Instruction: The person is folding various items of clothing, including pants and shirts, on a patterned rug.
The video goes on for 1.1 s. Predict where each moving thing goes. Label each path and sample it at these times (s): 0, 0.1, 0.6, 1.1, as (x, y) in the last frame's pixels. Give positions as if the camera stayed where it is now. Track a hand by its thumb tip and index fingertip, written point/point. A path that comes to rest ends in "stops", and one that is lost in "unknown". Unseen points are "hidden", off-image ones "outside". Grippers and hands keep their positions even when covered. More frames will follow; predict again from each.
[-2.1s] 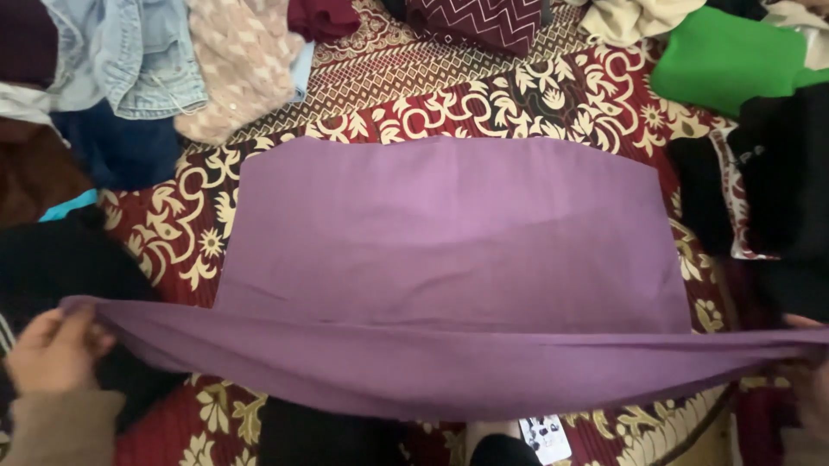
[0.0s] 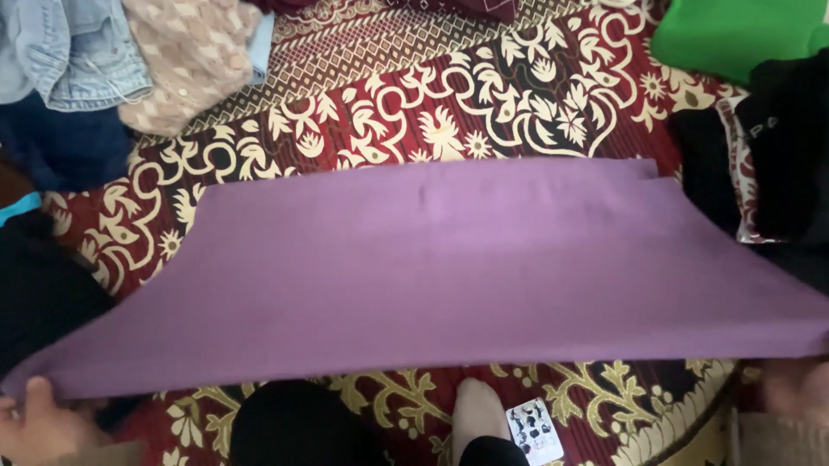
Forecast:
purple cloth: (434, 272) (430, 287) (426, 264) (422, 252)
left hand: (30, 382)/(13, 391) (59, 392)/(47, 400) (165, 281)/(126, 285) (206, 272)/(212, 281)
right hand: outside (817, 331)/(780, 303) (701, 242)/(708, 243) (623, 280)/(633, 270)

